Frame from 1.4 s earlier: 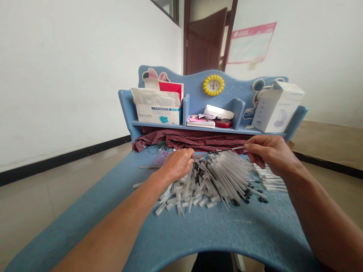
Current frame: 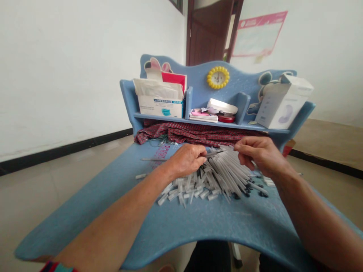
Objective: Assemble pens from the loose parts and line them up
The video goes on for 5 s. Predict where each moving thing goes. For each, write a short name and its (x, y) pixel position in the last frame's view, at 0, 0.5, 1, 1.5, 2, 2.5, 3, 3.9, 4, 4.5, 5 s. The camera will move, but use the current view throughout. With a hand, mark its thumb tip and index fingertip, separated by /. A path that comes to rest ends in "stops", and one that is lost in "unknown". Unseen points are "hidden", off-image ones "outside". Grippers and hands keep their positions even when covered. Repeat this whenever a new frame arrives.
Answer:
translucent pen barrel: (208, 155) (206, 143) (208, 148) (209, 148) (207, 143) (200, 140) (200, 142) (200, 148) (200, 149) (200, 148) (203, 150)
translucent pen cap: hidden hidden hidden (224, 161) (224, 160) (215, 162) (216, 163) (215, 168) (215, 168) (216, 166) (217, 164)
left hand: (204, 160)/(206, 162) (204, 150)/(204, 153) (203, 154)/(205, 157) (205, 155)/(206, 158) (210, 150)/(212, 147) (203, 135)/(197, 114) (199, 129)/(194, 117) (191, 124)/(192, 128) (190, 125)/(191, 129) (186, 128)/(191, 134) (188, 129)/(194, 136)
right hand: (232, 147)/(238, 157) (215, 186)/(216, 189) (217, 194)/(213, 194) (224, 162)/(225, 159) (224, 163)/(226, 160) (216, 168)/(221, 163) (214, 168)/(217, 164) (211, 169)/(212, 167) (211, 168)/(212, 168) (212, 167)/(215, 169) (214, 165)/(218, 169)

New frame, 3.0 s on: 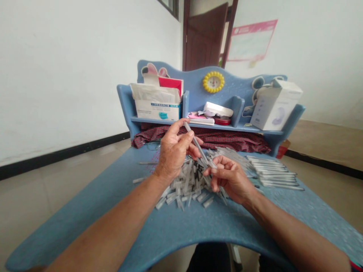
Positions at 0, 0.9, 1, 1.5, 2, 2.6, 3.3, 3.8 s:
translucent pen barrel: (197, 145) (198, 151) (198, 151) (198, 151) (200, 153) (205, 146) (203, 142) (215, 154)
translucent pen cap: (213, 165) (212, 170) (212, 170) (213, 167) (214, 166) (221, 161) hidden hidden
left hand: (196, 132)/(191, 121) (188, 128)/(189, 132) (187, 129)/(188, 132) (183, 132)/(188, 137) (185, 133)/(191, 139) (198, 135)/(199, 134) (208, 139)/(206, 139) (219, 160)/(225, 154)
right hand: (211, 170)/(214, 166) (209, 171)/(209, 169) (208, 170)/(209, 170) (209, 169)/(212, 171) (211, 167)/(215, 171) (218, 165)/(220, 163) (252, 192)/(251, 196) (237, 172)/(241, 172)

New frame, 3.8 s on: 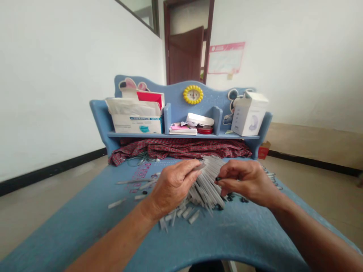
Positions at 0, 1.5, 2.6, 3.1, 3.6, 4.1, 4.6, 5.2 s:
translucent pen barrel: (196, 168) (198, 176) (200, 177) (200, 178) (200, 179) (201, 180) (203, 179) (202, 172)
black pen end plug: (218, 179) (206, 172) (206, 175) (206, 176) (206, 178) (208, 177) hidden hidden
left hand: (200, 173)/(205, 166) (200, 180)/(204, 177) (199, 183)/(201, 184) (199, 182)/(203, 182) (200, 184)/(203, 183) (200, 185)/(202, 184) (198, 181)/(198, 185) (201, 176)/(199, 181)
right hand: (218, 184)/(222, 184) (205, 178)/(206, 175) (206, 174)/(212, 184) (207, 179)/(210, 181) (208, 178)/(213, 185) (208, 179)/(212, 185) (204, 179)/(213, 189) (207, 171)/(211, 183)

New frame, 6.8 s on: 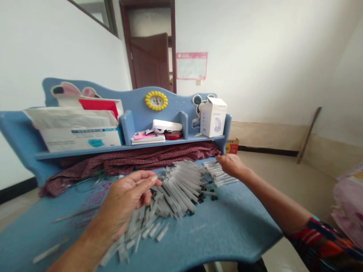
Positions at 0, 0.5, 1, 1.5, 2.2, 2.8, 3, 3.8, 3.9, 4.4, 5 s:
left hand: (159, 177)/(157, 178) (157, 179)/(155, 179) (157, 181)/(158, 182) (146, 183)/(146, 186) (143, 201)/(136, 208) (142, 202)/(137, 208) (141, 202)/(136, 209) (143, 199)/(141, 201) (144, 200)/(141, 202) (144, 192)/(143, 193) (142, 189)/(147, 187)

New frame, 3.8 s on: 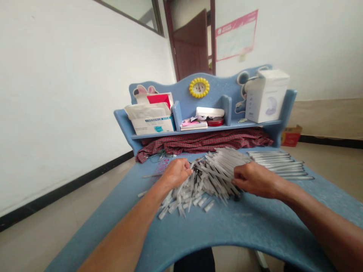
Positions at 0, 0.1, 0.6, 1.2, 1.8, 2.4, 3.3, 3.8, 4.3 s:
translucent pen barrel: hidden hidden (193, 163) (192, 162) (185, 151) (192, 154) (192, 150) stops
left hand: (190, 171)/(189, 172) (191, 172)/(189, 173) (191, 166)/(190, 166) (191, 163)/(194, 162) (184, 156)/(185, 155) (190, 160)/(192, 160) (194, 158)/(195, 157) (190, 156)/(191, 155) (191, 156)/(191, 156)
right hand: (236, 180)/(241, 186) (235, 179)/(241, 186) (226, 183)/(234, 189) (203, 168)/(215, 175) (190, 195)/(192, 201) (226, 127)/(228, 127) (206, 164)/(208, 163) (215, 186)/(213, 188) (212, 190)/(209, 190)

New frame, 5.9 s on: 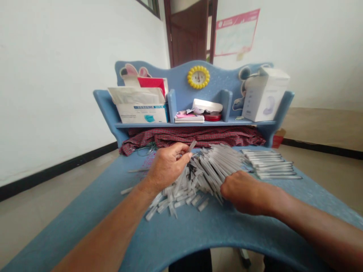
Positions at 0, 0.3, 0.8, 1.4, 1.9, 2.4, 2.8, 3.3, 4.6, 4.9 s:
translucent pen barrel: (192, 146) (192, 149) (197, 154) (201, 156) (201, 155) (206, 168) (207, 171) stops
black pen end plug: hidden hidden (212, 149) (208, 150) (209, 152) (213, 164) hidden hidden hidden hidden
left hand: (193, 155)/(192, 155) (193, 156)/(193, 157) (197, 162)/(197, 163) (199, 164)/(200, 166) (200, 167)/(201, 171) (204, 177)/(203, 181) (201, 179)/(201, 184) stops
right hand: (233, 195)/(229, 199) (237, 195)/(231, 199) (213, 152)/(213, 151) (210, 150)/(209, 149) (211, 152)/(210, 152) (213, 167)/(215, 167) (212, 169)/(223, 178) (213, 167)/(222, 176) (214, 172)/(223, 179) (212, 174)/(223, 180)

